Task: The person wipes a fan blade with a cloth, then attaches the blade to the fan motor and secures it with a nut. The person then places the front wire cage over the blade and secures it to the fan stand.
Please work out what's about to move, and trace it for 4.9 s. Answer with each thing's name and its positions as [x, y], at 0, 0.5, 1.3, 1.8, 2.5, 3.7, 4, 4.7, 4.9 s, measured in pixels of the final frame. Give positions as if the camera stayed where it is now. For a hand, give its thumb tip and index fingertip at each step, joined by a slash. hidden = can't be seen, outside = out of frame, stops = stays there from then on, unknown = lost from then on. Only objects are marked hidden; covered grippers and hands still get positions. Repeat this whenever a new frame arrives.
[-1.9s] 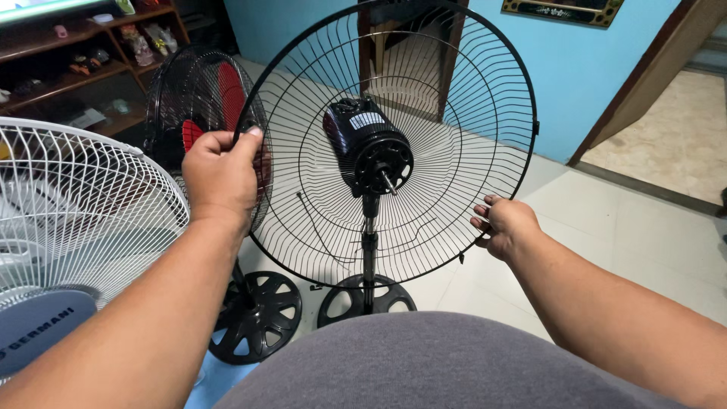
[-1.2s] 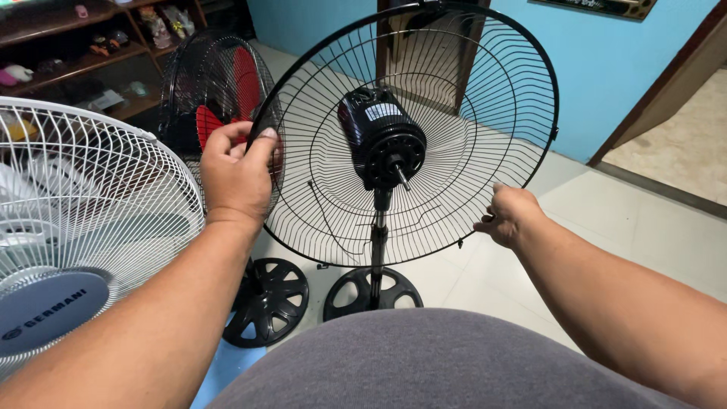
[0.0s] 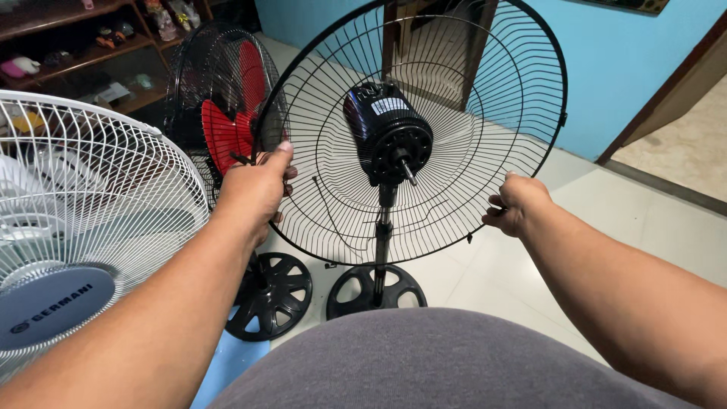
black wire rear fan guard: [404, 142] [406, 141] [407, 142] [396, 149] [394, 155] [397, 161] [401, 167] [444, 258] [446, 267]
gray three-wing fan blade: hidden hidden outside outside outside outside outside outside [598, 398]
left hand: [290, 148]/[293, 167] [287, 155]/[297, 164] [305, 146]/[307, 153] [289, 148]/[288, 155] [283, 162]/[288, 168] [281, 158]/[290, 167] [281, 167]/[292, 174] [344, 232]/[346, 239] [353, 234]/[352, 240]
right hand: [511, 174]/[505, 186] [509, 171]/[505, 189] outside outside outside outside outside outside outside

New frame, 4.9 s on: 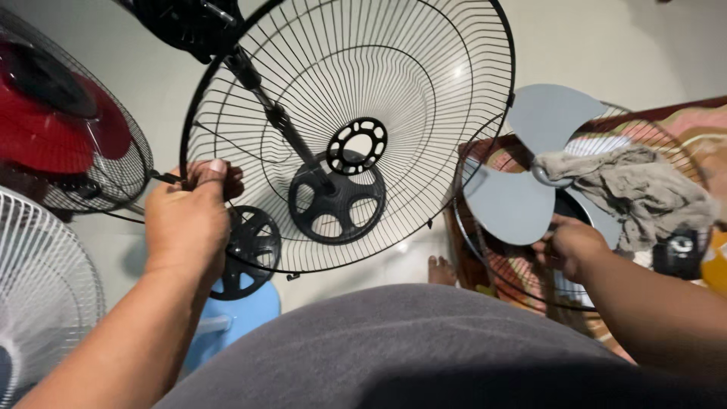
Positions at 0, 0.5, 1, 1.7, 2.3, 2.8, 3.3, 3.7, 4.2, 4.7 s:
black wire rear fan guard: [353, 139] [353, 140] [302, 99] [194, 51] outside outside outside outside outside outside
black plastic lock nut: hidden [547, 240] [559, 204] outside outside outside outside outside outside [241, 28]
left hand: [219, 163]/[224, 172] [225, 159]/[231, 168] [113, 162]/[124, 167] outside outside outside outside outside outside outside
right hand: [550, 228]/[546, 218] [537, 259]/[559, 246] [551, 211]/[568, 237] outside outside outside outside outside outside [228, 59]/outside

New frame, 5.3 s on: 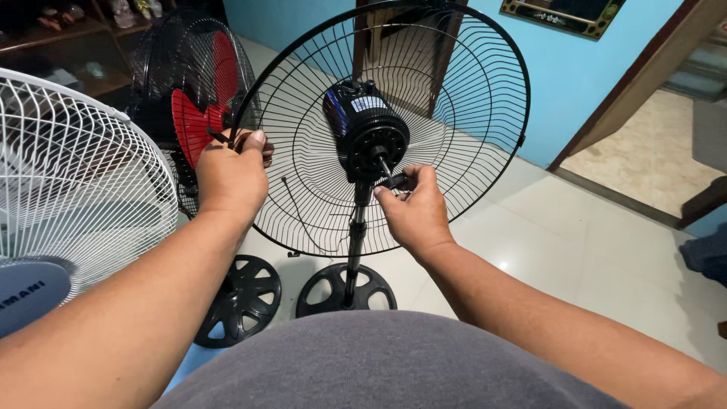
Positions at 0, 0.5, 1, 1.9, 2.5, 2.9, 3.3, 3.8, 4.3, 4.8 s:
black plastic lock nut: [398, 183] [386, 155] [382, 152] [389, 158] [387, 152] [387, 153] [377, 154] [385, 153] stops
right hand: [380, 193]/[407, 177] [372, 169]/[405, 152] [368, 163]/[400, 147] [374, 168]/[409, 152] [371, 161]/[405, 148] [374, 151]/[400, 156] [388, 142]/[376, 161] [371, 155]/[402, 149] [367, 163]/[400, 144] [408, 147]/[370, 180]

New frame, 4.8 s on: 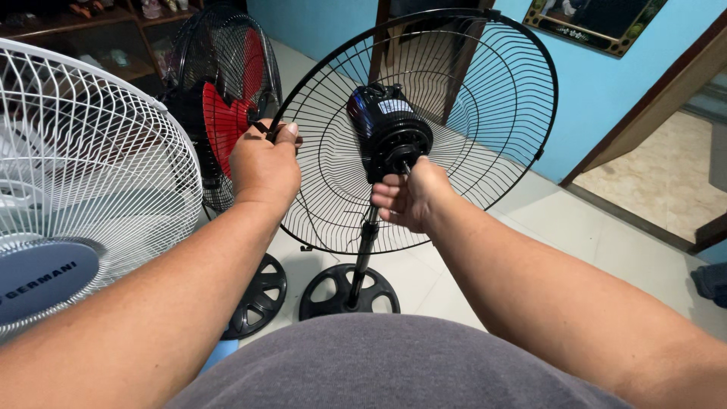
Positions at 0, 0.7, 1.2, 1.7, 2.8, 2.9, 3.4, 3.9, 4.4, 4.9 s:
left hand: [294, 125]/[296, 136] [290, 121]/[292, 132] [289, 119]/[291, 129] [290, 120]/[292, 131] [291, 121]/[292, 134] [290, 120]/[290, 133] [288, 120]/[289, 134] [295, 123]/[283, 122] [296, 144]/[295, 151] [288, 137]/[287, 146]
right hand: [428, 152]/[387, 181] [425, 146]/[397, 187] [419, 142]/[404, 178] [396, 144]/[405, 170] [407, 146]/[386, 175] [390, 145]/[402, 170] [386, 154]/[418, 167] [396, 148]/[395, 177] [385, 157]/[417, 170] [396, 148]/[397, 186]

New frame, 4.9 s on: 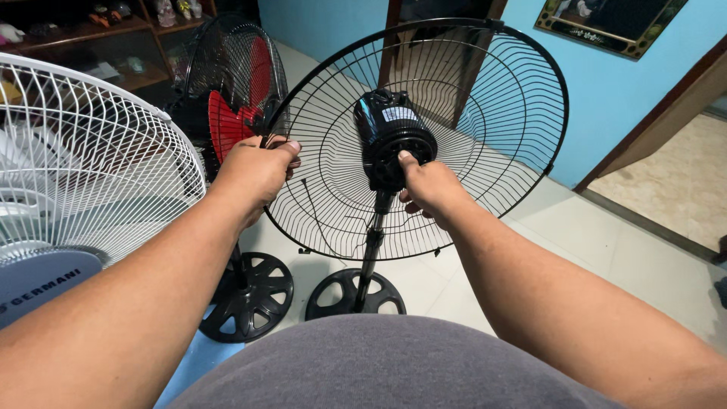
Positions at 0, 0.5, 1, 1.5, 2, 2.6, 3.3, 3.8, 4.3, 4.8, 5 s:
left hand: [297, 144]/[297, 153] [298, 142]/[302, 154] [295, 142]/[299, 152] [302, 141]/[305, 149] [301, 141]/[303, 152] [299, 138]/[302, 152] [369, 294]/[343, 284] outside outside outside outside
right hand: [403, 154]/[404, 191] [421, 156]/[400, 182] [415, 151]/[401, 189] [387, 160]/[431, 163] [386, 159]/[429, 165] [387, 155]/[422, 167] [475, 308]/[473, 318] outside outside outside outside

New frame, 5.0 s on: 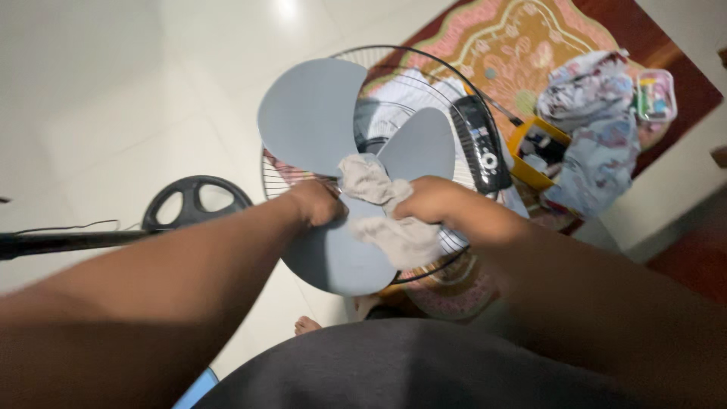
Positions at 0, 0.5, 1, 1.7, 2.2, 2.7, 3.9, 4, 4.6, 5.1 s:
gray three-wing fan blade: [354, 182] [266, 194] [104, 227] outside outside outside outside outside outside outside
gray-beige cloth: [386, 210] [294, 138] outside outside outside outside outside outside outside outside
left hand: [330, 215]/[334, 213] [275, 223]/[269, 221] [105, 256]/[127, 266] outside outside outside outside outside outside outside
right hand: [397, 212]/[398, 208] [305, 130]/[310, 114] [108, 289]/[43, 230] outside outside outside outside outside outside outside

